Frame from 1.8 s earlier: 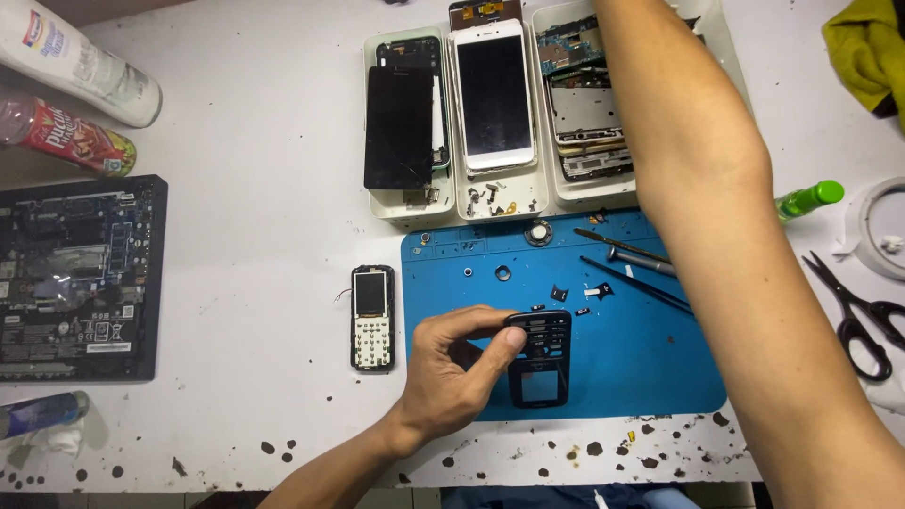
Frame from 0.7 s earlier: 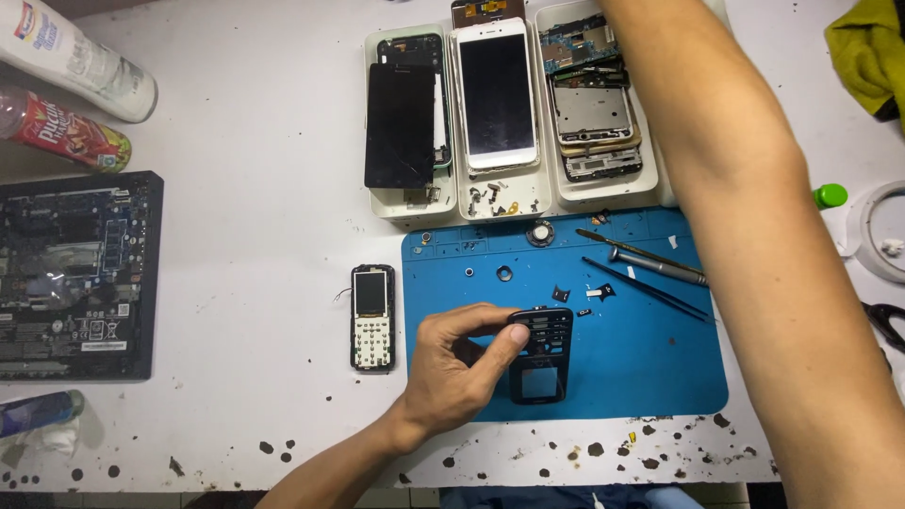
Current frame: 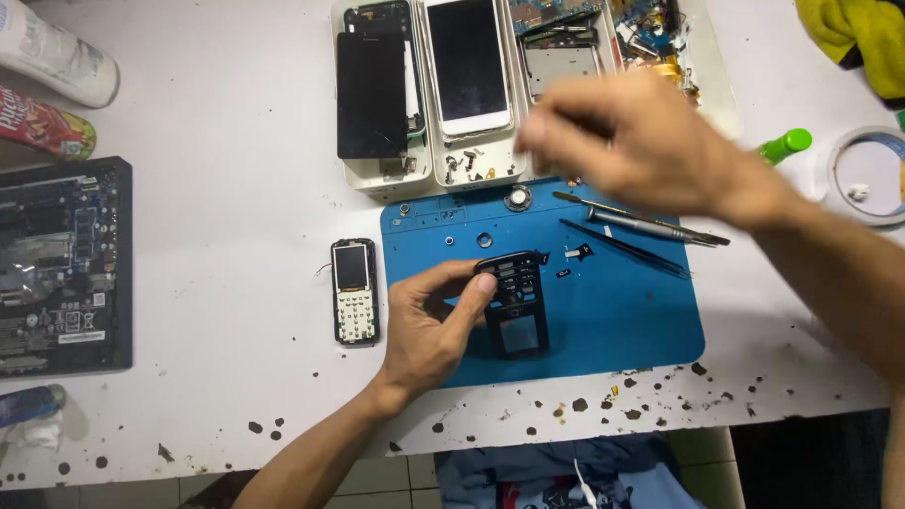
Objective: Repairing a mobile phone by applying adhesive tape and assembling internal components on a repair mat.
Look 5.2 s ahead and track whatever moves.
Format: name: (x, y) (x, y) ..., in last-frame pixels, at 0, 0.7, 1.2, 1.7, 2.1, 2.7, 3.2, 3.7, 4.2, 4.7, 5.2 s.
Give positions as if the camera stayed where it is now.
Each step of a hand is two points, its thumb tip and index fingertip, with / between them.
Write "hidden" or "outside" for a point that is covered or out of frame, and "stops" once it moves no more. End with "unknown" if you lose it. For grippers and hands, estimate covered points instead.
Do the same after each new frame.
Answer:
black phone front housing with keypad: (513, 305) (535, 331) (536, 334) (537, 335) (535, 332) (542, 337) (540, 331) (544, 299) (524, 288) (516, 291) (523, 287)
left hand: (488, 278)/(501, 268) (520, 299)/(529, 290) (521, 302)/(531, 294) (521, 302)/(529, 293) (517, 300)/(525, 289) (526, 307)/(533, 299) (522, 309)/(532, 297) (480, 274)/(498, 258) (508, 301)/(490, 224) (508, 310)/(489, 225) (504, 320)/(494, 223)
right hand: (521, 109)/(528, 143) (553, 293)/(549, 296) (556, 295)/(555, 301) (555, 301)/(556, 304) (556, 298)/(549, 297) (561, 296)/(557, 294) (555, 304)/(549, 302) (575, 292)/(570, 281) (560, 325)/(546, 333) (547, 361)/(537, 301) (549, 326)/(543, 292)

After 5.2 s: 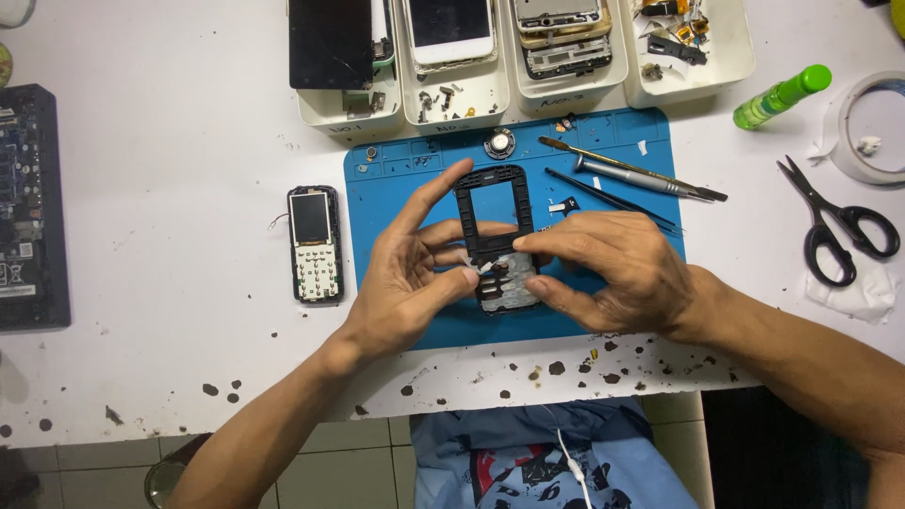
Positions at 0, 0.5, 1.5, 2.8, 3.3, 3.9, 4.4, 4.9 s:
black phone front housing with keypad: (499, 239) (516, 240) (518, 243) (506, 244) (506, 243) (510, 248) (505, 244) (498, 248)
left hand: (477, 274)/(468, 164) (493, 279)/(482, 168) (495, 282)/(488, 175) (502, 269)/(477, 182) (498, 263)/(475, 182) (505, 265)/(479, 185) (502, 264)/(473, 182) (510, 266)/(470, 185)
right hand: (527, 283)/(522, 245) (520, 282)/(515, 264) (515, 276)/(515, 263) (522, 273)/(524, 211) (523, 274)/(518, 211) (522, 279)/(517, 236) (521, 279)/(517, 231) (521, 268)/(523, 238)

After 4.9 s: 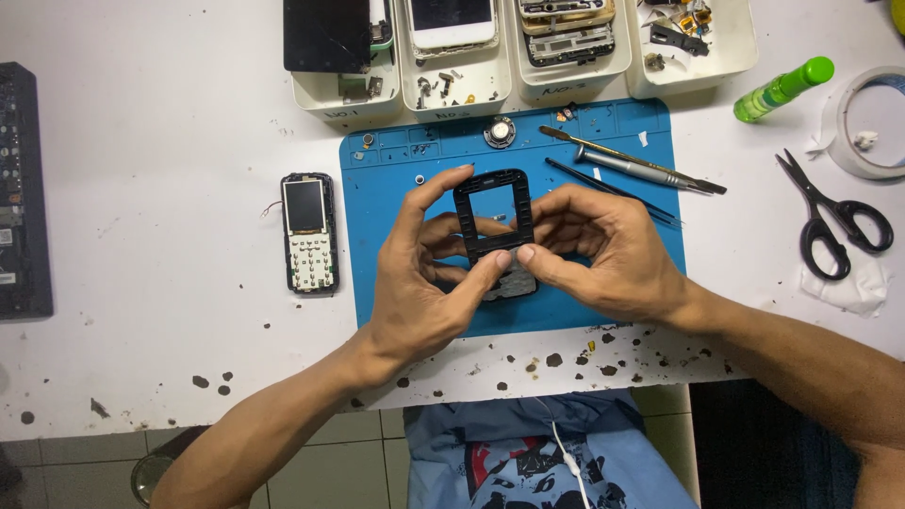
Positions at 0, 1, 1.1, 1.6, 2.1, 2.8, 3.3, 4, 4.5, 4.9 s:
black phone front housing with keypad: (496, 236) (505, 216) (504, 217) (500, 222) (504, 224) (519, 199) (508, 193) (503, 190) (509, 196) (510, 202)
left hand: (508, 254)/(469, 171) (487, 252)/(467, 146) (487, 253)/(465, 147) (489, 241)/(463, 158) (489, 245)/(467, 161) (512, 265)/(525, 230) (516, 265)/(514, 228) (482, 227)/(484, 216) (487, 233)/(488, 219) (485, 240)/(492, 218)
right hand: (519, 257)/(522, 226) (528, 242)/(532, 203) (529, 244)/(530, 203) (518, 257)/(523, 213) (524, 245)/(531, 223) (540, 229)/(542, 202) (546, 229)/(524, 200) (542, 227)/(523, 190) (549, 221)/(534, 189) (544, 224)/(531, 172)

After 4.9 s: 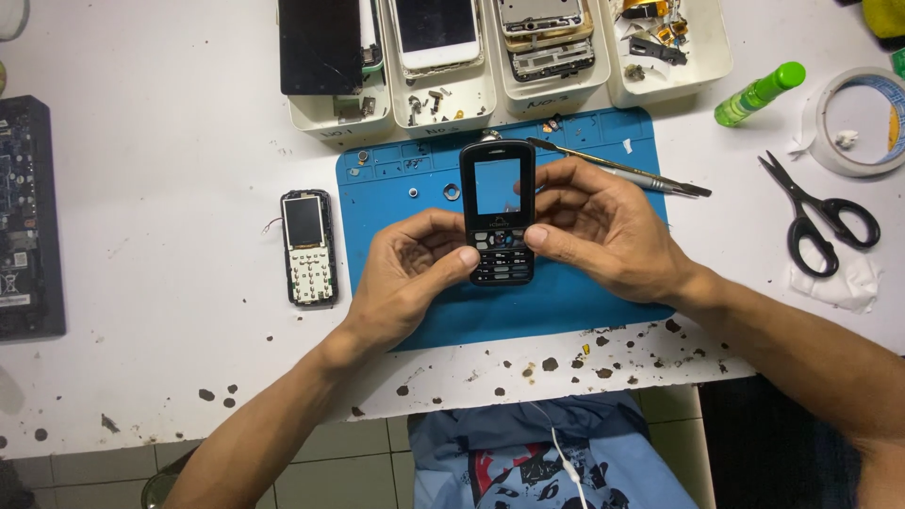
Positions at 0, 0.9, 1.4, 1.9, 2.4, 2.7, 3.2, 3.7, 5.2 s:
black phone front housing with keypad: (499, 213) (498, 217) (496, 219) (497, 213) (496, 210) (496, 211) (496, 211) (467, 266) (464, 272)
left hand: (476, 250)/(483, 229) (474, 255)/(466, 198) (474, 255)/(468, 210) (476, 253)/(471, 202) (473, 248)/(471, 194) (473, 248)/(469, 194) (475, 258)/(468, 192) (444, 306)/(435, 234) (469, 331)/(460, 280)
right hand: (532, 233)/(518, 184) (530, 238)/(519, 180) (531, 243)/(515, 174) (532, 236)/(521, 168) (527, 232)/(521, 165) (527, 233)/(522, 166) (527, 230)/(526, 171) (492, 279)/(484, 247) (492, 322)/(488, 277)

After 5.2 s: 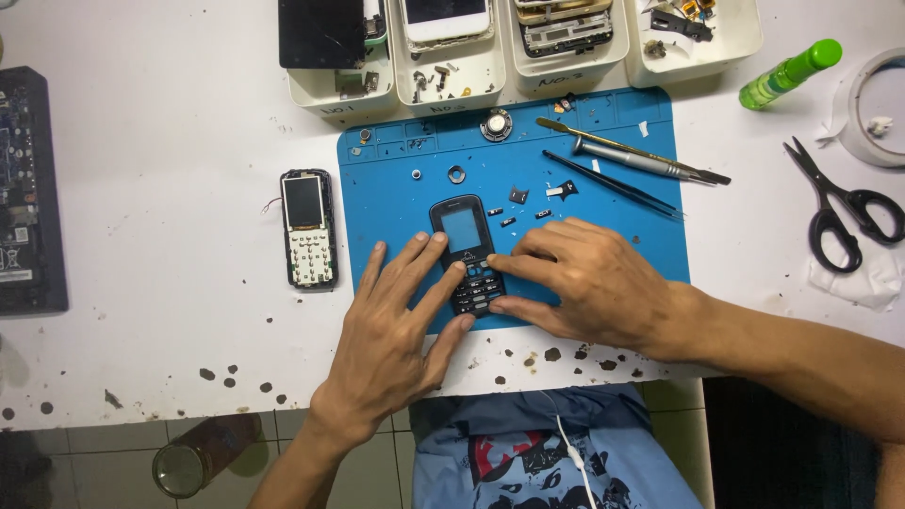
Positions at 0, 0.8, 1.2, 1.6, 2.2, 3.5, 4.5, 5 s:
left hand: (471, 317)/(463, 264) (473, 351)/(480, 312) (468, 368)/(473, 313) (443, 334)/(460, 313) (436, 333)/(455, 309) (426, 181)/(428, 180) (394, 171)/(413, 157) (389, 178)/(412, 170)
right hand: (495, 308)/(492, 262) (497, 308)/(496, 262) (496, 312)/(494, 262) (496, 314)/(492, 263) (490, 321)/(480, 282) (580, 185)/(570, 166) (584, 169)/(581, 153) (576, 184)/(578, 170)

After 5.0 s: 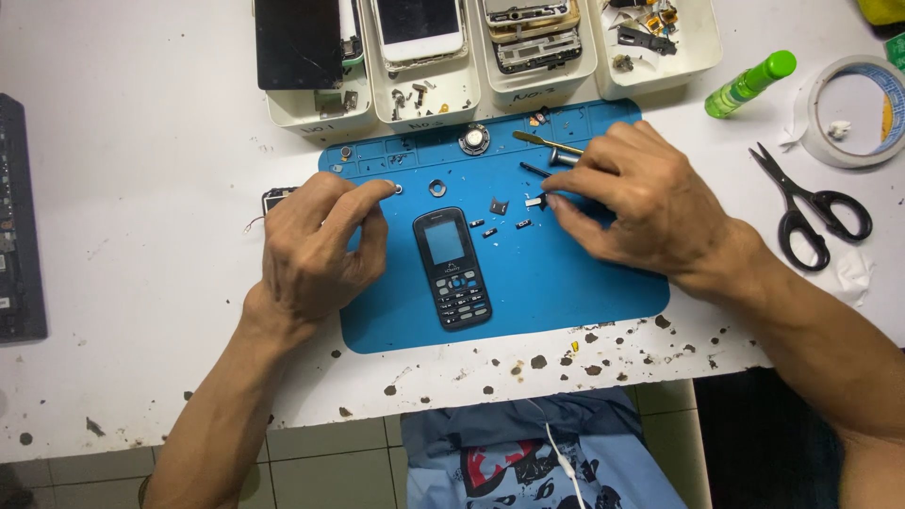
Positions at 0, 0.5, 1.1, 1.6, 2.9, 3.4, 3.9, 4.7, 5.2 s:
small black keypad key with white back: (533, 202) (532, 214) (530, 230) (528, 237) (526, 258) (523, 264) (522, 263) (535, 235) hidden
left hand: (367, 194)/(389, 186) (376, 192)/(389, 186) (376, 192)/(389, 187) (380, 194)/(392, 188) (379, 195)/(394, 195) (382, 196)/(394, 195) (383, 199)/(397, 199) (383, 202)/(407, 203) (383, 201)/(405, 201)
right hand: (550, 195)/(552, 181) (536, 213)/(538, 197) (533, 254)/(520, 227) (531, 254)/(514, 231) (523, 275)/(522, 257) (522, 281)/(522, 263) (521, 273)/(514, 263) (537, 241)/(522, 225) (539, 235)/(531, 228)

